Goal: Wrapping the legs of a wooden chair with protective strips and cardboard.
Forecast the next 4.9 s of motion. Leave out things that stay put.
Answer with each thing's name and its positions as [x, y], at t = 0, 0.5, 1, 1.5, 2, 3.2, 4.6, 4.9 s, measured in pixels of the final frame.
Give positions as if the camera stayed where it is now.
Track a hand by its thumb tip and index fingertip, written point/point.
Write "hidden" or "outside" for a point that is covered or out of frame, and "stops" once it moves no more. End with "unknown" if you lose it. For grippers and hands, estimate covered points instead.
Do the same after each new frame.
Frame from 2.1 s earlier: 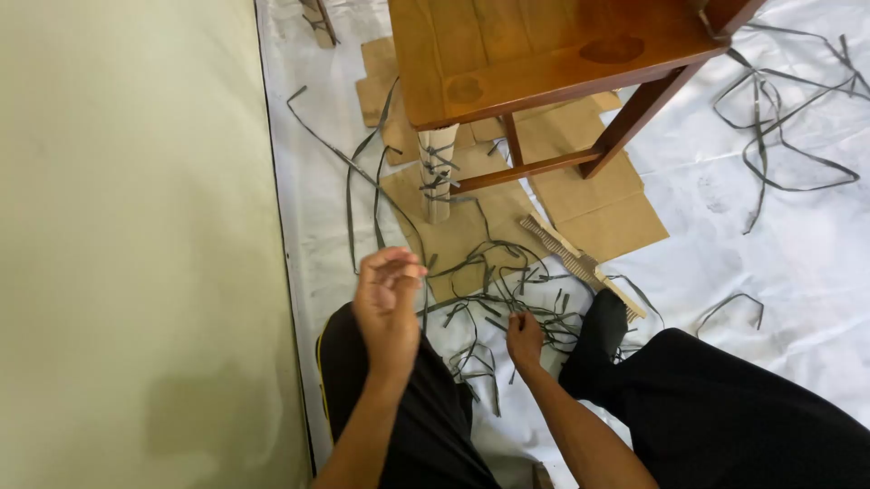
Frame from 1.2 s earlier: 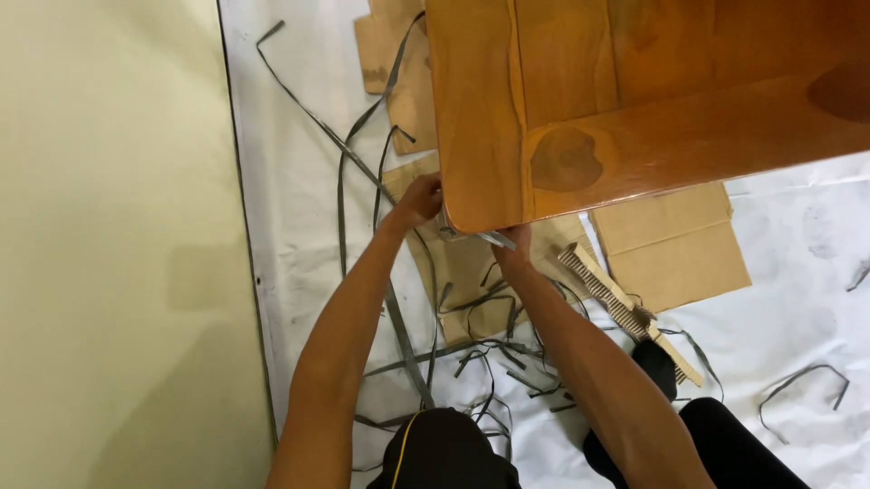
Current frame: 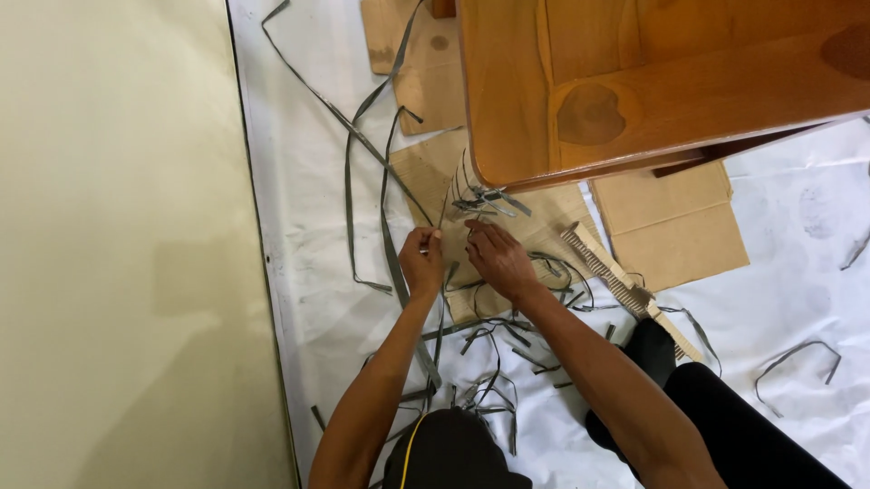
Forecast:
short dark gray tying strip: [444, 217] [461, 235] [457, 237] [459, 231] stops
left hand: [436, 232]/[437, 232] [464, 248]/[467, 247] [462, 235]/[459, 239] [462, 238]/[459, 229] [460, 231]/[462, 236] [431, 204]/[433, 210] [467, 232]/[465, 232] [467, 232]/[464, 231]
right hand: [468, 238]/[469, 241] [475, 226]/[470, 223] [468, 235]/[461, 232] [467, 236]/[468, 239] [471, 235]/[470, 239] [483, 231]/[477, 237] [467, 241]/[465, 240] [474, 230]/[481, 234]

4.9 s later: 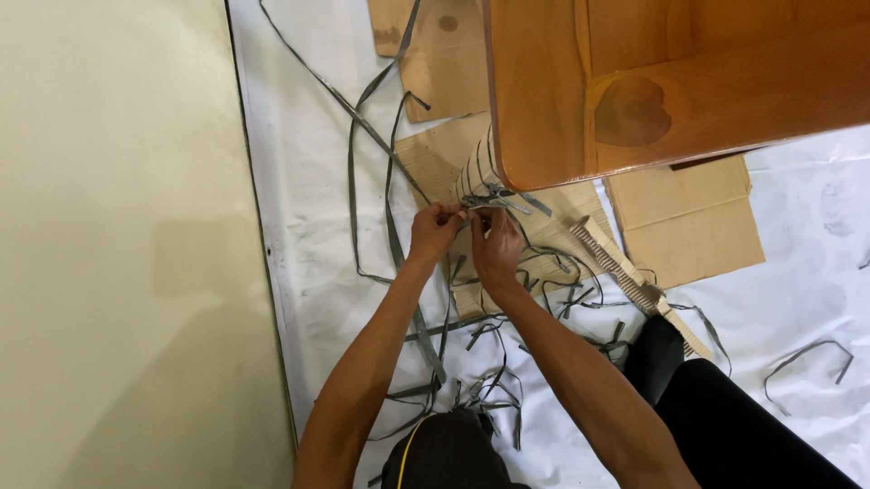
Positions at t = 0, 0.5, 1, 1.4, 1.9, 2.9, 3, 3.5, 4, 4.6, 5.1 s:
long folded corrugated cardboard strip: [638, 285] [638, 285] [638, 285] [638, 285] [638, 285] [638, 285] [638, 285] [638, 285] [625, 222] [616, 212] [628, 237]
short dark gray tying strip: [466, 215] [466, 212] [467, 215] [472, 218] [524, 202] stops
tangled bunch of dark gray strips: [507, 334] [507, 334] [507, 334] [507, 334] [507, 334] [520, 303] [521, 304] [556, 335] [562, 332] [552, 318] [545, 307]
left hand: [465, 213]/[462, 212] [463, 215]/[462, 216] [455, 215]/[457, 210] [453, 212]/[450, 213] [450, 267]/[444, 232] [440, 161]/[450, 127] [499, 170]/[514, 144] [546, 324]/[545, 302] [565, 322]/[571, 295] [571, 318]/[578, 289] [567, 309]/[575, 279]
right hand: [473, 212]/[479, 216] [470, 214]/[465, 211] [466, 214]/[465, 214] [481, 210]/[474, 211] [510, 244]/[513, 210] [529, 264]/[529, 255] [528, 266]/[530, 256] [560, 268]/[580, 253] [612, 246]/[617, 237] [603, 250]/[604, 244] [605, 261]/[614, 250]

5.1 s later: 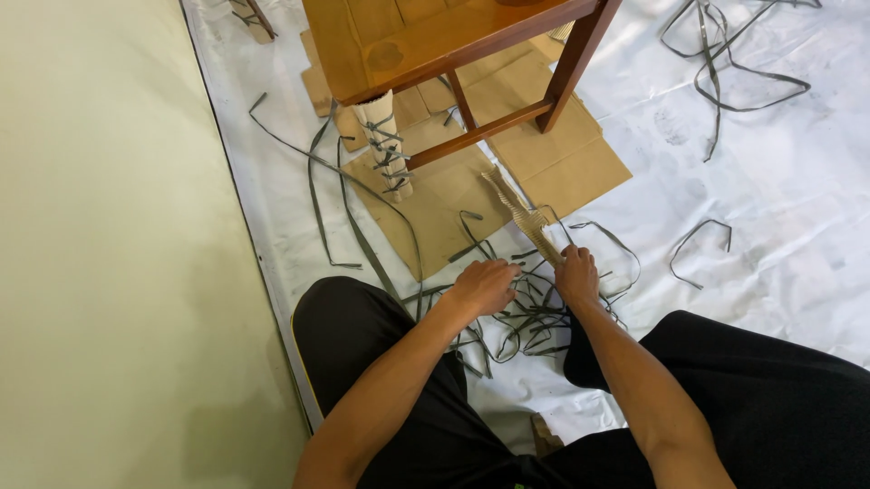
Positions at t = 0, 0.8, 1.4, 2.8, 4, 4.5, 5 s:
long folded corrugated cardboard strip: [527, 223] [466, 250] [461, 200] [462, 149] stops
tangled bunch of dark gray strips: [517, 310] [493, 314] [493, 314] [493, 314] [492, 301] [516, 288] [527, 274]
left hand: [513, 291]/[516, 271] [497, 250]/[476, 239] [420, 212]/[427, 205] [424, 181]/[428, 167] [486, 214]/[490, 168] [494, 233]/[502, 192] [499, 230]/[505, 193]
right hand: [562, 266]/[565, 255] [484, 282]/[490, 274] [502, 195]/[499, 196] [491, 146]/[498, 158] [477, 294]/[495, 260] [492, 319]/[494, 298] [558, 276]/[579, 262]

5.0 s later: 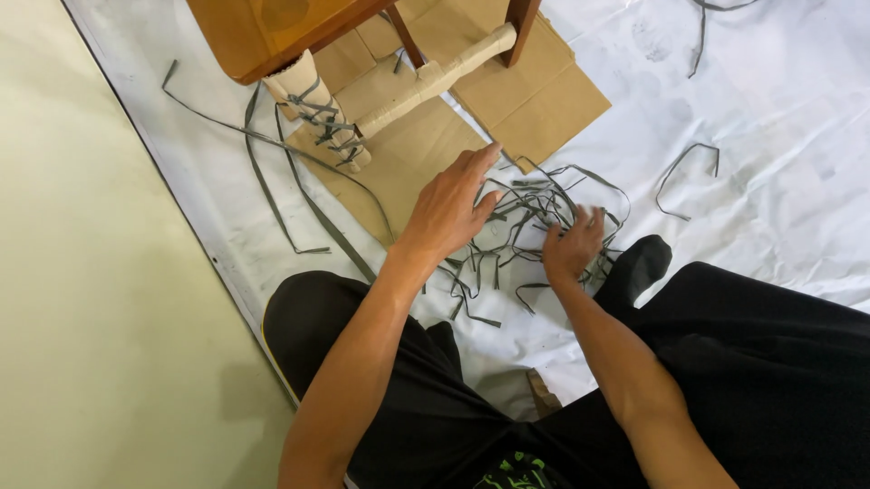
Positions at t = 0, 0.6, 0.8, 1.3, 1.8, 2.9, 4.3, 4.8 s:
long folded corrugated cardboard strip: [434, 83] [434, 83] [434, 83] [434, 83] [434, 83] [434, 83] [434, 57] [432, 60]
tangled bunch of dark gray strips: [523, 225] [500, 224] [493, 229] [492, 227] [493, 226] [477, 208] [486, 181] [486, 181]
left hand: [494, 194]/[498, 147] [485, 183]/[485, 135] [451, 145]/[448, 109] [426, 130]/[422, 99] [418, 129]/[415, 99] [514, 242]/[513, 214] [532, 54]/[515, 35] [473, 73]/[428, 47]
right hand: [557, 222]/[580, 205] [516, 234]/[523, 209] [531, 244]/[546, 218] [529, 240]/[543, 214] [525, 245]/[537, 225] [503, 226]/[506, 225] [479, 32]/[493, 39] [457, 37]/[467, 44]

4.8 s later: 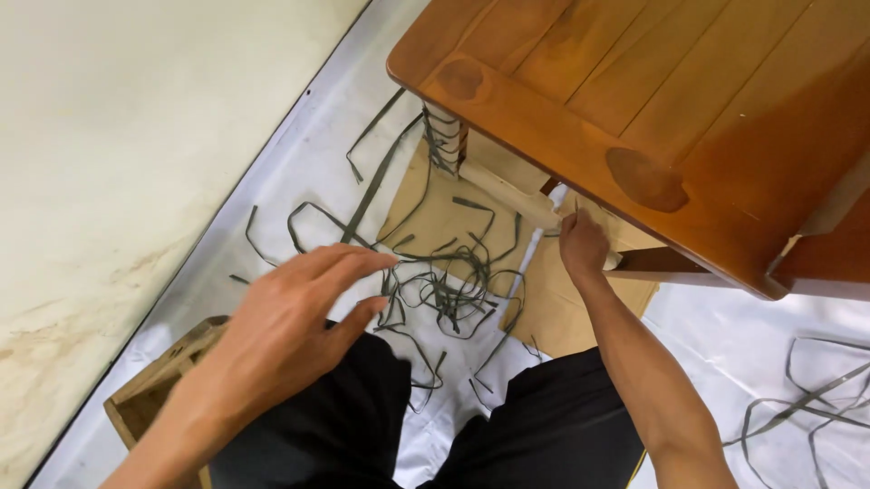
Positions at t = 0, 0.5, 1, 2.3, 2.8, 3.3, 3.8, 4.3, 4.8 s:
long folded corrugated cardboard strip: [534, 208] [537, 216] [537, 218] [533, 235] [534, 226] stops
dark gray tying strip: [552, 232] [561, 253] [558, 252] [553, 278] [599, 247] [570, 217] [560, 226] [559, 225] [547, 235]
left hand: [384, 305]/[393, 259] [502, 228]/[515, 198] [525, 226]/[516, 200] [560, 278]/[562, 272] [540, 295]/[552, 297] [540, 237]/[536, 242] [539, 243]/[539, 231] [550, 241]/[554, 237] [547, 240]/[540, 250]
right hand: [573, 217]/[575, 228] [579, 231]/[579, 241] [573, 229]/[576, 240] [567, 251]/[564, 255] [612, 230]/[613, 229] [573, 229]/[575, 228] [557, 238]/[562, 229] [560, 239]/[560, 231] [562, 237]/[568, 235]

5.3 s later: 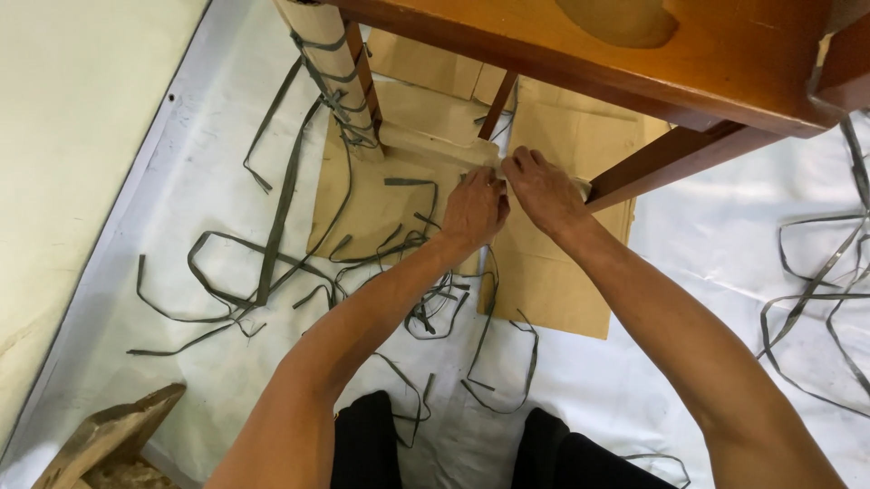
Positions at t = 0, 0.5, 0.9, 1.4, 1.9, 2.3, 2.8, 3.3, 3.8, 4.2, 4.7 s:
left hand: [504, 199]/[498, 193] [508, 206]/[499, 203] [496, 177]/[493, 181] [503, 157]/[498, 152] [489, 194]/[472, 207] [488, 170]/[494, 161] [505, 181]/[500, 177] [505, 171]/[503, 175] [488, 157]/[486, 166] [487, 172]/[488, 186] [496, 179]/[495, 191]
right hand: [521, 176]/[515, 175] [513, 186]/[509, 184] [512, 166]/[513, 160] [510, 175]/[506, 168] [508, 157]/[510, 166] [509, 158]/[506, 166] [514, 168]/[513, 169] [524, 174]/[520, 173] [524, 157]/[525, 154] [533, 144]/[532, 143] [513, 186]/[503, 171]

